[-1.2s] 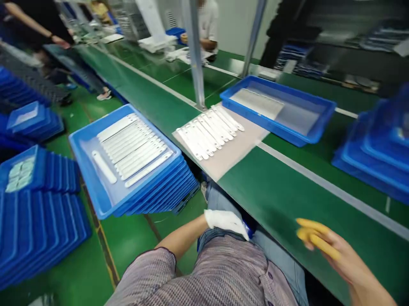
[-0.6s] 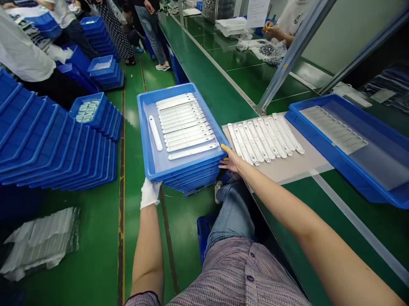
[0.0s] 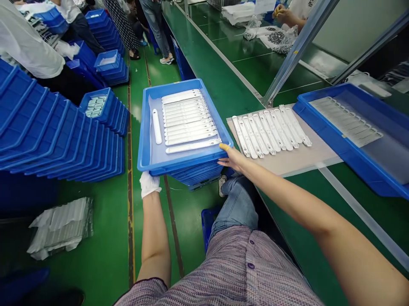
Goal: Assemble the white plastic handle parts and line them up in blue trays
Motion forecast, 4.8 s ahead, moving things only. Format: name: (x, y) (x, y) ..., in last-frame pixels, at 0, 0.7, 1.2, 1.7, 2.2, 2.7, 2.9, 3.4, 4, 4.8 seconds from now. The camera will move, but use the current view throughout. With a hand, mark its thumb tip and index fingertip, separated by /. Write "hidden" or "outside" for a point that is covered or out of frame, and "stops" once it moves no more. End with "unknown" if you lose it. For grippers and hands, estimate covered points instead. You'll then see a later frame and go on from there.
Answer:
blue plastic tray of handle parts: (183, 125) (182, 134) (190, 150) (331, 201) outside outside outside outside stops
white plastic handle part: (193, 145) (193, 145) (193, 145) (193, 145) (193, 145) (193, 145) (193, 145) (295, 207) (389, 228) (351, 224)
white plastic handle part: (191, 138) (191, 138) (191, 138) (191, 138) (191, 138) (191, 138) (191, 138) (307, 229) outside (372, 257)
left hand: (159, 170)/(152, 168) (151, 145)/(150, 140) (145, 157)/(141, 144) (278, 133)/(286, 116) outside outside outside (341, 234)/(334, 218) outside outside
right hand: (219, 146)/(221, 146) (213, 136)/(210, 123) (242, 185)/(241, 160) (302, 296)/(301, 259) outside outside outside (340, 251)/(358, 237) outside outside

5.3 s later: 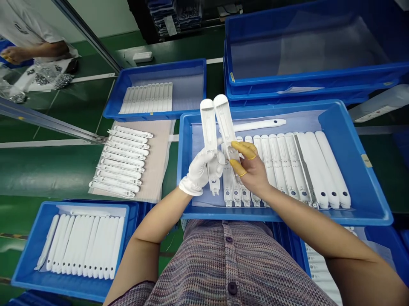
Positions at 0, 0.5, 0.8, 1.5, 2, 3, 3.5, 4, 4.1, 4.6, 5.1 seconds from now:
white plastic handle part: (210, 146) (211, 153) (227, 157) (230, 160) (229, 157) (231, 163) (230, 163) (197, 170) (195, 172) (192, 178) (192, 178)
white plastic handle part: (228, 140) (234, 144) (258, 140) (262, 144) (259, 146) (259, 152) (259, 145) (237, 158) (234, 159) (224, 169) (222, 170)
left hand: (216, 150)/(226, 140) (215, 153)/(222, 147) (228, 165)/(231, 160) (227, 166)/(231, 158) (230, 166)/(231, 162) (227, 170)/(229, 171) (229, 170)/(233, 159) (204, 156)/(209, 147) (201, 150)/(201, 142) (236, 125)/(236, 141) (207, 158)/(210, 145)
right hand: (231, 159)/(228, 143) (238, 150)/(236, 132) (254, 133)/(248, 135) (248, 140)/(249, 146) (247, 140)/(245, 146) (257, 131)/(251, 156) (249, 146)/(255, 151) (232, 160)/(229, 161) (230, 162)/(226, 164) (221, 174)/(217, 176) (222, 167)/(221, 163)

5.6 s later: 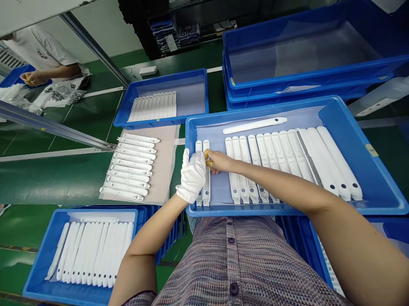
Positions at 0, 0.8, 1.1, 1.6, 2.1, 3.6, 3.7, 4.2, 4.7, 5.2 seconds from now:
white plastic handle part: (233, 171) (231, 169) (230, 168) (227, 171) (228, 171) (219, 148) (219, 145) (219, 153) (221, 152) (220, 147)
white plastic handle part: (241, 170) (241, 169) (241, 168) (238, 170) (239, 169) (242, 148) (244, 144) (240, 153) (241, 151) (236, 146)
left hand: (200, 166)/(205, 153) (235, 155)/(231, 140) (244, 152)/(241, 142) unknown
right hand: (206, 163)/(205, 162) (228, 127)/(219, 133) (243, 156)/(230, 139) (223, 177)/(219, 175) (224, 176)/(219, 174) (244, 145)/(235, 145) (248, 147)/(239, 145) (242, 144)/(233, 146) (240, 150)/(236, 140) (234, 165)/(231, 147)

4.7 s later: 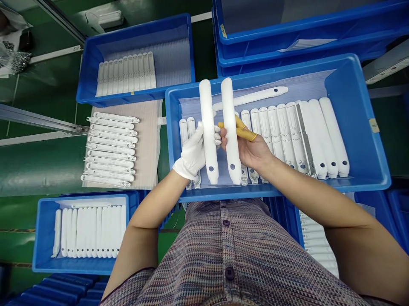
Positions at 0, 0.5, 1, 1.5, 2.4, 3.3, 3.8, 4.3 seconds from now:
white plastic handle part: (209, 132) (206, 127) (208, 140) (214, 140) (227, 139) (214, 142) (207, 119) (210, 135)
white plastic handle part: (231, 131) (225, 125) (225, 140) (211, 153) (239, 138) (226, 138) (227, 115) (231, 127)
left hand: (203, 124)/(216, 114) (211, 132)/(214, 145) (210, 136)/(210, 122) unknown
right hand: (230, 130)/(227, 117) (223, 148)/(219, 126) (223, 150)/(219, 123) (217, 137)/(212, 130) (237, 117)/(232, 101) (221, 164)/(211, 163) (229, 137)/(225, 132) (236, 135)/(230, 123)

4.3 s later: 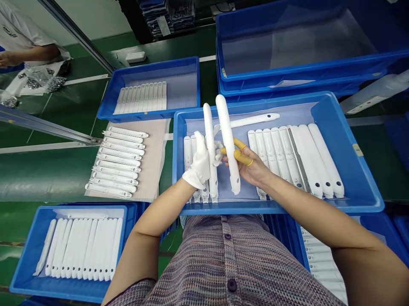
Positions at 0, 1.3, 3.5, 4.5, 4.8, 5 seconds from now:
blue plastic tray of handle parts: (270, 154) (270, 154) (258, 158) (225, 156) stops
white plastic handle part: (211, 151) (211, 152) (174, 167) stops
white plastic handle part: (228, 145) (234, 150) (182, 167) stops
white plastic handle part: hidden hidden (216, 168) (189, 167) stops
white plastic handle part: hidden hidden (224, 167) (196, 167) stops
white plastic handle part: (257, 164) (257, 164) (257, 164) (225, 162) (215, 152) (210, 154)
white plastic handle part: (265, 163) (265, 163) (265, 163) (234, 162) (226, 150) (245, 134)
left hand: (206, 129)/(221, 131) (205, 131)/(222, 130) (223, 171)/(223, 148) (231, 157)/(228, 148) (230, 156)/(231, 148) (218, 143)/(222, 144)
right hand: (233, 152)/(228, 142) (234, 146)/(230, 140) (329, 144)/(334, 129) (218, 122)/(217, 127) (219, 149)/(219, 143) (236, 130)/(233, 135)

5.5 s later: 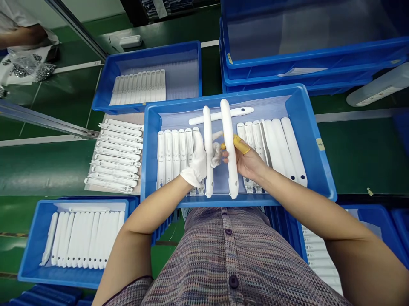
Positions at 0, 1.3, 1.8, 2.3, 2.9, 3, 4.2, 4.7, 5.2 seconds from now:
white plastic handle part: (208, 151) (207, 144) (179, 118) (189, 143) (207, 159) (206, 159) (209, 166) stops
white plastic handle part: (229, 149) (234, 141) (221, 161) (225, 144) (224, 160) (221, 162) hidden (217, 164) (217, 164)
white plastic handle part: (245, 158) (245, 158) (245, 158) (245, 158) (245, 158) (245, 158) (245, 158) (246, 159) (234, 157)
smooth white plastic handle part: (221, 116) (221, 116) (221, 116) (221, 116) (221, 116) (221, 116) (203, 138) (210, 151) (189, 126)
left hand: (205, 129)/(222, 135) (215, 135)/(217, 129) (213, 127)/(205, 120) (205, 129)/(206, 109) (211, 139)/(212, 131) (212, 143)/(211, 130) (186, 110)/(186, 104) (214, 129)/(224, 137) (216, 125)/(214, 117)
right hand: (230, 136)/(227, 138) (235, 142)/(233, 130) (228, 162)/(214, 159) (224, 159)/(220, 136) (223, 161)/(223, 139) (220, 161)/(218, 142) (220, 159)/(217, 146) (237, 146)/(241, 137) (232, 150)/(217, 141)

